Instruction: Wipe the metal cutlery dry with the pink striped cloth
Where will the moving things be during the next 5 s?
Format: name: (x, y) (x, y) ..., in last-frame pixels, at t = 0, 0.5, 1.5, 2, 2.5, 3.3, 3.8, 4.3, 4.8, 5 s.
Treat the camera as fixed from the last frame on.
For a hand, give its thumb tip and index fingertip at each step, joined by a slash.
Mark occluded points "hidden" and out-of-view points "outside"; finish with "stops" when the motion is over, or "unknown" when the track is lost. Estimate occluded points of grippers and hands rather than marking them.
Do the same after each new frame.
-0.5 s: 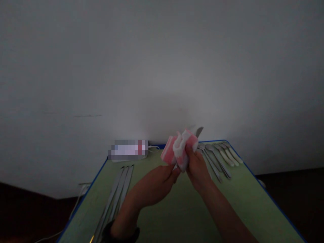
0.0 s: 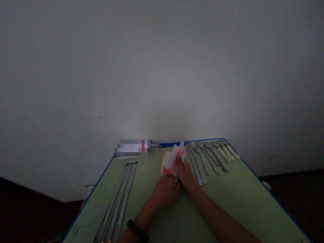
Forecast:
pink and white striped cloth: (172, 161) (170, 162) (180, 164) (178, 162) (176, 160) (182, 160) (176, 161) (170, 162) (172, 160) (170, 162)
metal table knife: (179, 167) (174, 171) (172, 172) (177, 179) (177, 177) (175, 177) (175, 179) stops
left hand: (180, 180)/(179, 186) (173, 183)/(172, 175) (167, 177)/(171, 176) (176, 196)/(179, 180) (174, 193)/(176, 180) (175, 189)/(173, 174) (177, 193)/(179, 177) (177, 192)/(175, 175) stops

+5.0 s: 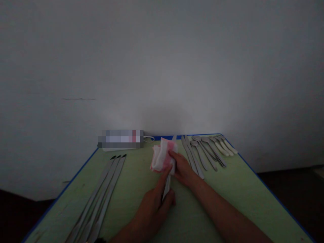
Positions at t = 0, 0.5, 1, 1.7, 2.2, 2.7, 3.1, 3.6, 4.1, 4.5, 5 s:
pink and white striped cloth: (164, 155) (165, 155) (167, 153) (166, 156) (172, 153) (167, 155) (166, 158) (165, 160) stops
metal table knife: (169, 175) (170, 175) (170, 173) (172, 176) (177, 183) (175, 178) stops
left hand: (171, 191)/(169, 168) (172, 191)/(175, 175) (171, 195)/(178, 186) (177, 203)/(180, 203) outside (183, 215)/(186, 215) (179, 205)/(182, 205) (181, 207)/(187, 214) stops
right hand: (169, 151)/(165, 151) (172, 149)/(167, 151) (175, 146)/(167, 149) (171, 149)/(167, 153) (177, 146)/(170, 147) (173, 149)/(168, 156) (170, 150)/(166, 156) stops

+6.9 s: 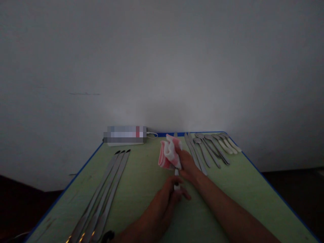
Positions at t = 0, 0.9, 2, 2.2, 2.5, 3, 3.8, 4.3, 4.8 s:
pink and white striped cloth: (170, 153) (162, 153) (162, 155) (162, 157) stops
metal table knife: (176, 169) (171, 155) (170, 154) (169, 158) (170, 157) (171, 160) (171, 158) (170, 158) (171, 160)
left hand: (180, 190)/(183, 187) (171, 172)/(172, 181) (172, 172)/(169, 185) (174, 175)/(172, 189) (169, 169)/(174, 181) (174, 176)/(174, 192) (176, 176)/(179, 183) (177, 178)/(176, 195) (172, 172)/(176, 183)
right hand: (176, 145)/(171, 154) (166, 158)/(164, 162) (165, 157)/(164, 163) (165, 157)/(168, 166) (162, 162)/(164, 164) (169, 151)/(169, 162) (165, 161)/(165, 164) (167, 156)/(165, 162) unknown

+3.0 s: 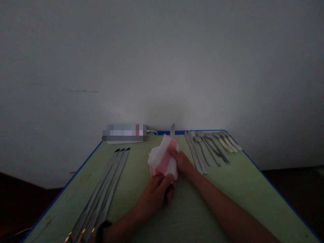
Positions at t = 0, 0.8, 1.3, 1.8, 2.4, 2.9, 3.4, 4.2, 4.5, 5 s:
pink and white striped cloth: (164, 157) (163, 154) (163, 156) (164, 155) (165, 154) (167, 153) (171, 149) (184, 144) (181, 144) (186, 145)
metal table knife: (171, 158) (171, 156) (170, 156) (171, 158) (170, 167) (172, 170) (173, 170) (179, 166) (176, 164) (182, 165)
left hand: (174, 174)/(174, 190) (176, 174)/(179, 181) (177, 176)/(175, 193) (171, 170)/(176, 181) (175, 175)/(177, 189) (176, 178)/(178, 184) (178, 184)/(176, 194) (177, 183)/(176, 194) (174, 177)/(175, 190) (179, 189)/(180, 194)
right hand: (169, 149)/(169, 160) (165, 159)/(165, 162) (167, 154)/(165, 160) unknown

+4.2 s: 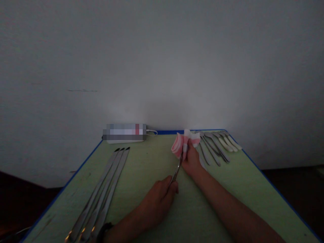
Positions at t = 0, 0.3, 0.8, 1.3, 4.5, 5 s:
pink and white striped cloth: (184, 143) (181, 143) (186, 144) (182, 144) (174, 150) (181, 147)
left hand: (177, 182)/(176, 193) (174, 176)/(174, 189) (179, 188)/(180, 193) (178, 184)/(180, 191) (175, 177)/(179, 181) (178, 183)/(179, 192)
right hand: (187, 139)/(184, 142) (183, 141)/(180, 146) (189, 139)/(184, 141) (187, 139)/(181, 141) (178, 145)/(175, 148) (184, 139)/(176, 142)

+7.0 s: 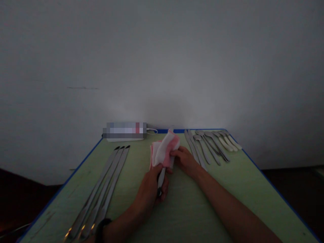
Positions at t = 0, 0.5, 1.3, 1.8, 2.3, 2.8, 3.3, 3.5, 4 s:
pink and white striped cloth: (165, 150) (174, 144) (169, 149) (165, 152) (166, 147) (177, 145) (168, 155) (167, 157) (178, 146)
metal table knife: (164, 167) (171, 165) (170, 168) (168, 169) (166, 165) (175, 167) (171, 163) (170, 164) (179, 167)
left hand: (162, 165)/(171, 171) (171, 171)/(176, 181) (171, 169)/(176, 178) (167, 165)/(173, 179) (168, 169)/(173, 173) (176, 176)/(178, 185) (174, 174)/(176, 181) (173, 173)/(175, 181) (179, 183)/(180, 196)
right hand: (171, 154)/(170, 153) (185, 137)/(176, 136) (174, 145)/(171, 145) (171, 148)/(169, 152) (174, 143)/(171, 145) (187, 140)/(180, 139) (176, 141)/(171, 146) (173, 144)/(168, 149) (186, 137)/(182, 138)

